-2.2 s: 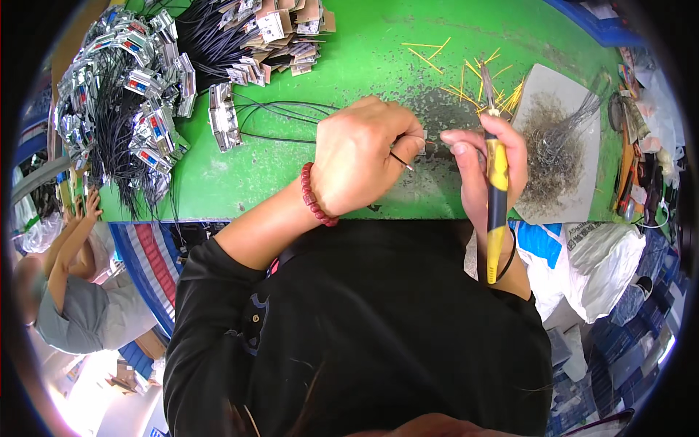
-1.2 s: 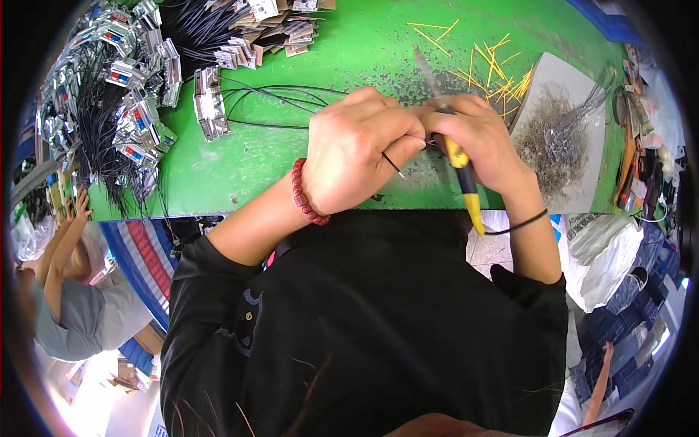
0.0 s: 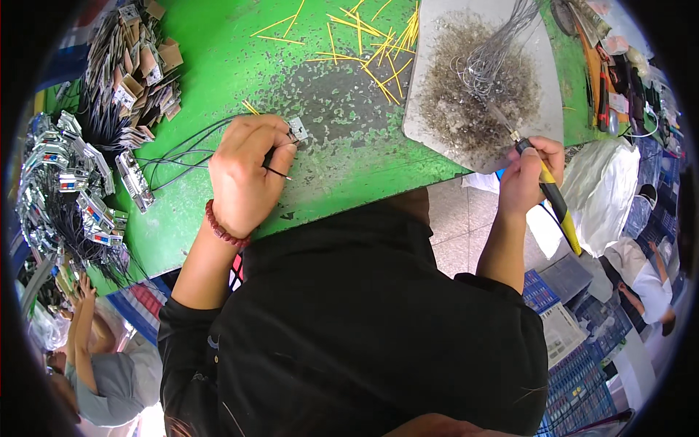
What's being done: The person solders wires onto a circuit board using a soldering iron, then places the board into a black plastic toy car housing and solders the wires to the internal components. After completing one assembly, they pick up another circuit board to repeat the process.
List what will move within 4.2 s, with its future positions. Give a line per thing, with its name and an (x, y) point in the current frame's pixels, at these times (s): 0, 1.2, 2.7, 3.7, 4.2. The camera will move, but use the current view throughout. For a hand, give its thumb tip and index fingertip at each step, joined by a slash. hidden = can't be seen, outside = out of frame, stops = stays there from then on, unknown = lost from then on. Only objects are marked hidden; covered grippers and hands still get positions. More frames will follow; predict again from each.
yellow and black soldering iron: (541, 175) (425, 169) (416, 168) stops
right hand: (528, 148)/(531, 139) (397, 158)/(401, 142) (388, 156)/(399, 139) (378, 157)/(392, 138) (383, 153)/(388, 138)

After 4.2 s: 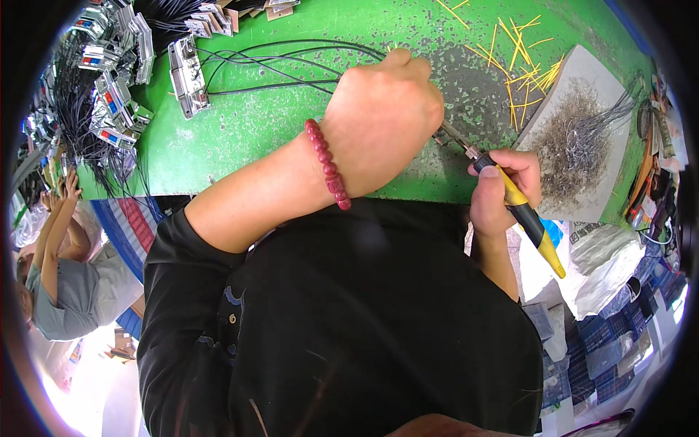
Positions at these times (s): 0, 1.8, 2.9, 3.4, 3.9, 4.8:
yellow and black soldering iron: (508, 191) (482, 147) (495, 149) (490, 142) (523, 180) (509, 190)
left hand: (399, 110)/(408, 106) (417, 105)/(413, 99) (417, 105)/(408, 99) (414, 107)/(406, 103) (411, 101)/(407, 100) (411, 101)/(405, 99)
right hand: (487, 166)/(494, 155) (447, 113)/(463, 88) (452, 115)/(475, 93) (440, 113)/(463, 85) (508, 148)/(511, 101) (485, 165)/(496, 155)

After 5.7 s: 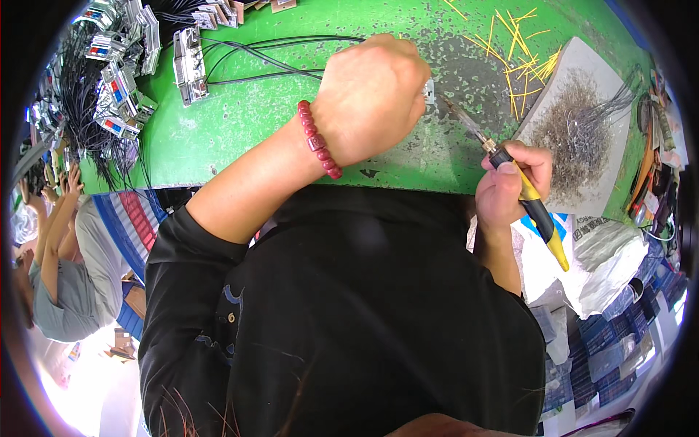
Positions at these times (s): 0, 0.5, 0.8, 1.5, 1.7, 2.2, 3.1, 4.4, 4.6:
yellow and black soldering iron: (518, 181) (519, 182) (514, 179) (515, 184) (520, 176) (495, 153) hidden (583, 133) (523, 26)
black wires attached to a chrome piece: (263, 57) (265, 55) (263, 56) (262, 60) (266, 55) (270, 64) (229, 53) (218, 59) (218, 59)
left hand: (410, 91)/(403, 88) (410, 89)/(404, 87) (411, 88)/(396, 85) (412, 91)/(398, 88) (414, 88)/(400, 83) (414, 109)/(406, 101) (397, 48)/(391, 36) outside outside
right hand: (505, 162)/(513, 151) (500, 160)/(512, 149) (492, 156)/(504, 144) (500, 163)/(510, 150) (505, 157)/(516, 144) (467, 121)/(471, 97) unknown

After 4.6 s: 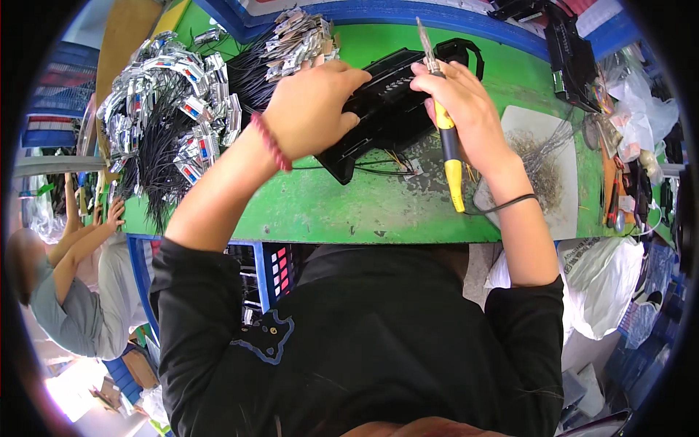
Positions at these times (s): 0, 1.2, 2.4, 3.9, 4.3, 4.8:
yellow and black soldering iron: (443, 118) (436, 111) (437, 192) (461, 195) (458, 199) (466, 195)
black plastic toy car housing: (388, 104) (382, 103) (366, 124) stops
left hand: (348, 110)/(365, 73) (381, 174)/(376, 132) (408, 176)/(410, 168) (408, 174)/(405, 174) stops
right hand: (434, 99)/(422, 84) (423, 95)/(410, 80) (422, 183)/(423, 161) (432, 183)/(443, 167) (431, 184)/(440, 169) (435, 184)/(447, 166)

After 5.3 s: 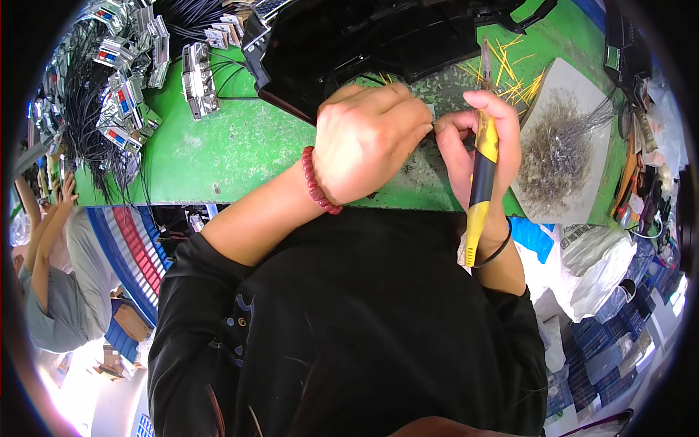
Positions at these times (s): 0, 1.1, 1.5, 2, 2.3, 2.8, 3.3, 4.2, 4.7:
yellow and black soldering iron: (486, 147) (459, 146) (580, 213) (576, 228) (581, 233) (585, 232) (507, 198) stops
left hand: (420, 122)/(419, 120) (419, 111)/(418, 115) (411, 112)/(412, 112) (407, 108)/(412, 108) (408, 111)/(412, 108) (406, 108)/(409, 107) (414, 113)/(414, 113) stops
right hand: (439, 123)/(463, 95) (433, 131)/(446, 98) (582, 211)/(582, 160) (574, 206)/(579, 200) (580, 213)/(584, 207) (585, 225)/(591, 218) (481, 180)/(497, 167) stops

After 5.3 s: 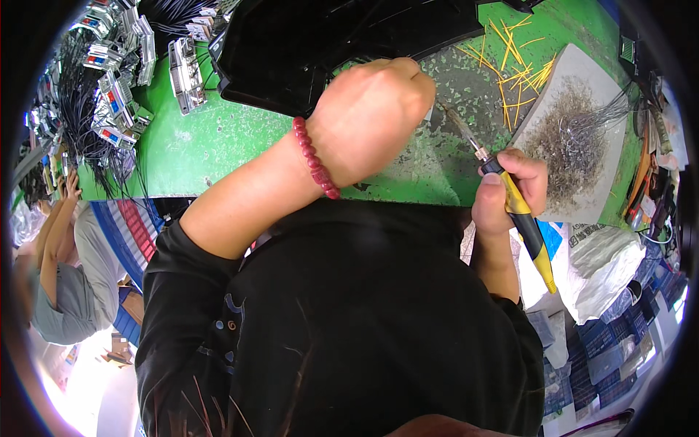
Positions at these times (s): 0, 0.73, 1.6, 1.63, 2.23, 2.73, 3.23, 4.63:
yellow and black soldering iron: (510, 194) (511, 191) (509, 187) (509, 187) (502, 179) (507, 172) (462, 163) (502, 194)
right hand: (481, 176)/(501, 161) (483, 174)/(502, 158) (481, 165)/(500, 151) (479, 164)/(499, 151) (470, 158)/(490, 146) (480, 151)/(502, 128) (441, 126)/(442, 115) (473, 168)/(492, 152)

